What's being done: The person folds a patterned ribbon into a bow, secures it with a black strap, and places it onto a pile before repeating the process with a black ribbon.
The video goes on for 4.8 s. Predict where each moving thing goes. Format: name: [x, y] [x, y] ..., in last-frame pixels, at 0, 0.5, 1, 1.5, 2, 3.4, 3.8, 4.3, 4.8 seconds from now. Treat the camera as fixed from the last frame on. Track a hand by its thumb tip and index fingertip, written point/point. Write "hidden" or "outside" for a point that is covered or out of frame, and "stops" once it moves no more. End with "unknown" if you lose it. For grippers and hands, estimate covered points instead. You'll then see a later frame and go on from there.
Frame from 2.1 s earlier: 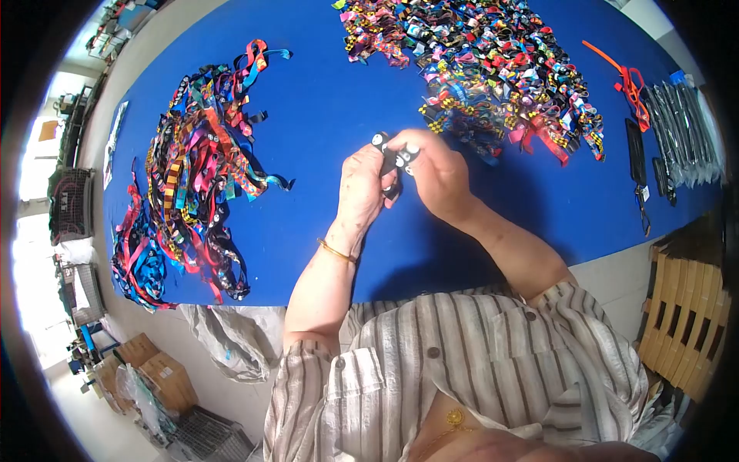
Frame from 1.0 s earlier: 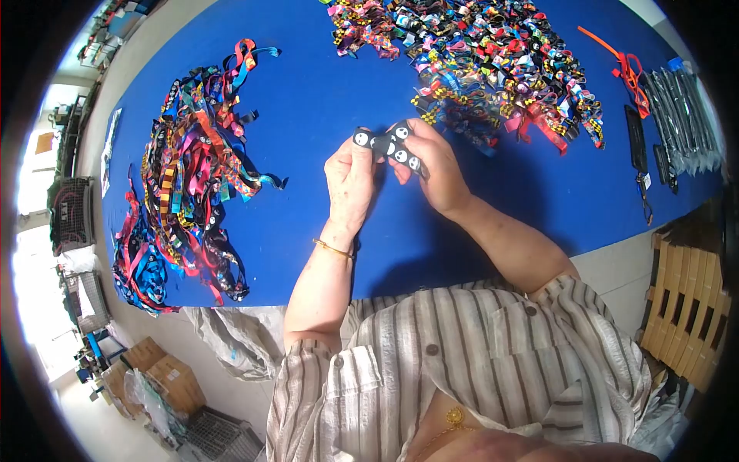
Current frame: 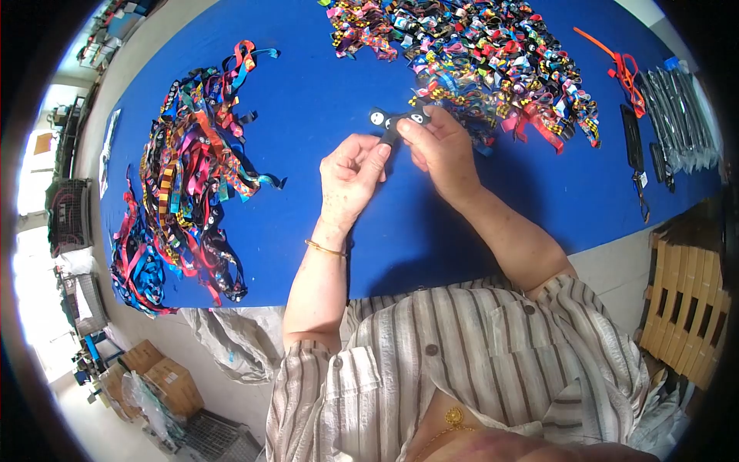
black skull-print ribbon bow: [395, 122] [404, 113] [379, 133] [393, 154] [407, 171] [383, 143] [385, 142] [381, 141] [388, 141]
left hand: [386, 148]/[387, 147] [374, 143]/[376, 132] [375, 142]/[379, 130] [391, 156]/[395, 157] [405, 169]/[407, 172] [379, 143]/[382, 151] [378, 142]/[381, 153] [375, 142]/[379, 150] [383, 145]/[385, 148]
right hand: [402, 124]/[408, 128] [414, 114]/[416, 119] [388, 138]/[387, 138] [392, 135]/[398, 128] [390, 142]/[393, 149] [407, 131]/[405, 125] [403, 135]/[403, 136] [402, 137]/[400, 137] [394, 143]/[397, 142]

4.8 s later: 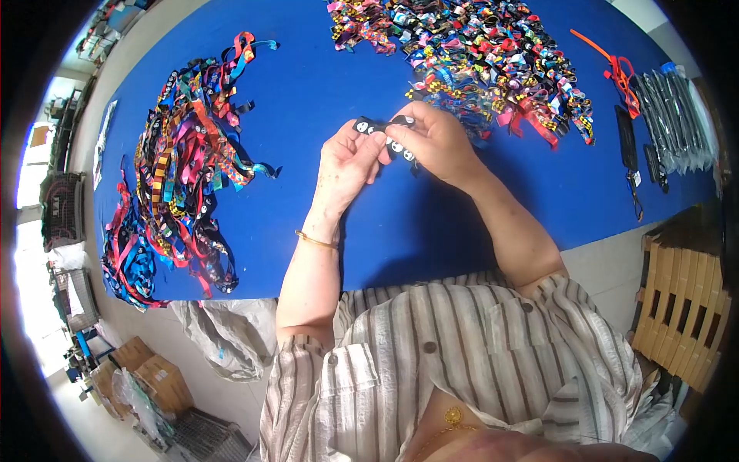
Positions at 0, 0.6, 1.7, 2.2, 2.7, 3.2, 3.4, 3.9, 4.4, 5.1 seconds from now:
black skull-print ribbon bow: [385, 131] [383, 128] [382, 136] [386, 135] [363, 93] [347, 93] [343, 86] [336, 88] [357, 73] [374, 46]
left hand: [380, 134]/[382, 137] [376, 130]/[383, 133] [377, 130]/[380, 135] [380, 135]/[380, 130] [345, 121]/[346, 108] [322, 119]/[322, 109] [320, 120]/[321, 102] [351, 122]/[359, 121] [365, 128]/[372, 132] [371, 129]/[377, 136]
right hand: [390, 132]/[394, 132] [388, 129]/[398, 129] [390, 131]/[389, 128] [397, 135]/[402, 125] [371, 88]/[379, 79] [354, 88]/[364, 82] [345, 83]/[353, 80] [337, 87]/[346, 82] [363, 70]/[370, 59] [373, 38]/[378, 32]

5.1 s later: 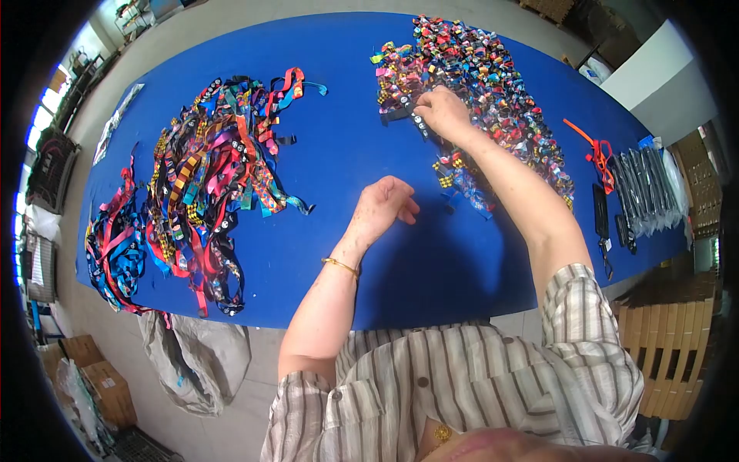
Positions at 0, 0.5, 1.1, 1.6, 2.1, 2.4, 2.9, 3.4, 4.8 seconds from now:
black skull-print ribbon bow: [416, 118] [410, 115] [409, 116] [412, 120] [394, 115] stops
right hand: [416, 111]/[420, 107] [411, 111]/[412, 106] [413, 109]/[416, 106] [413, 118]/[411, 111] [409, 117]/[399, 107] [412, 119]/[403, 110] [411, 118]/[396, 101] [410, 119]/[400, 108] [409, 110]/[401, 97]

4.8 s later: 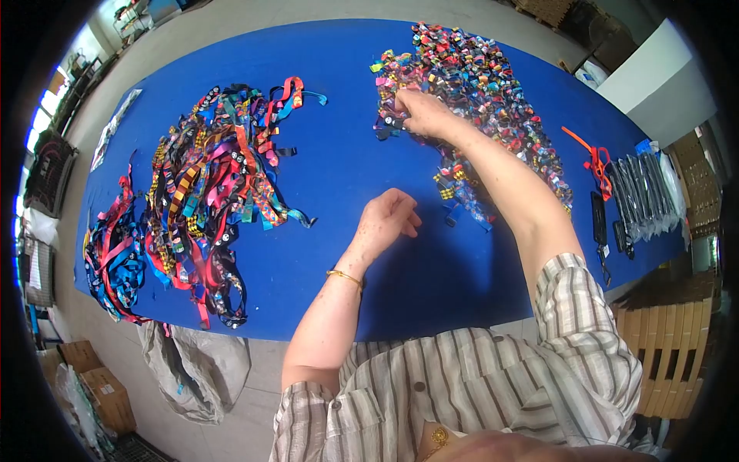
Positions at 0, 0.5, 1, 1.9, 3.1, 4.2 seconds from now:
black skull-print ribbon bow: [395, 131] [395, 131] [395, 131] [395, 121] [406, 189] [406, 189]
left hand: [412, 200]/[413, 208] [412, 200]/[413, 208] [412, 200]/[413, 207] [412, 199]/[413, 207] [409, 199]/[409, 206] [407, 115]/[407, 112]
right hand: [410, 121]/[402, 107] [413, 120]/[410, 110] [413, 110]/[414, 101] [407, 132]/[400, 122] [426, 251]/[428, 249] [436, 247]/[436, 243]

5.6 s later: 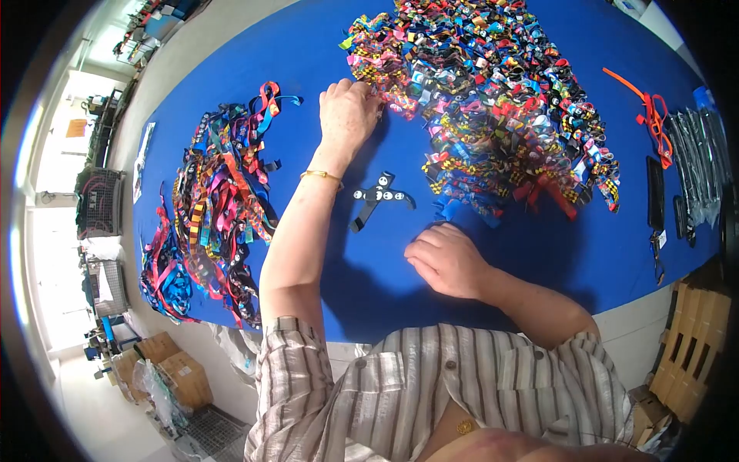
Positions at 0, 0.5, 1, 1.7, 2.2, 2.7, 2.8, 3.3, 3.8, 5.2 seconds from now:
left hand: [377, 102]/[368, 93] [375, 105]/[370, 102] [364, 106]/[363, 100] [373, 103]/[370, 92] [379, 88]/[379, 81] [384, 88]/[382, 79] [385, 87]/[381, 80] [385, 88]/[373, 79] [384, 87]/[377, 80] [379, 111]/[391, 97]

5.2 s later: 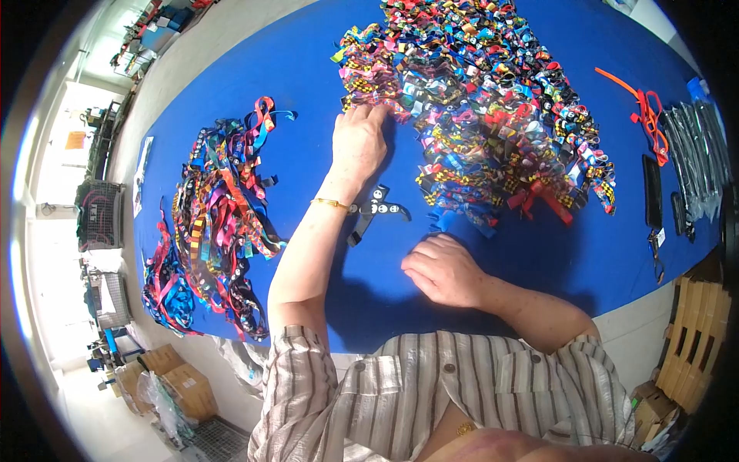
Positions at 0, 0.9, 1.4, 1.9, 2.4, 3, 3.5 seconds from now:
black skull-print ribbon bow: [374, 208] [381, 214] [390, 140] [390, 117] stops
left hand: [372, 125]/[383, 110] [372, 212]/[365, 203] [377, 140]/[376, 134] [376, 113]/[374, 105] [378, 111]/[368, 102] [395, 140]/[388, 123] [389, 135]/[383, 123]

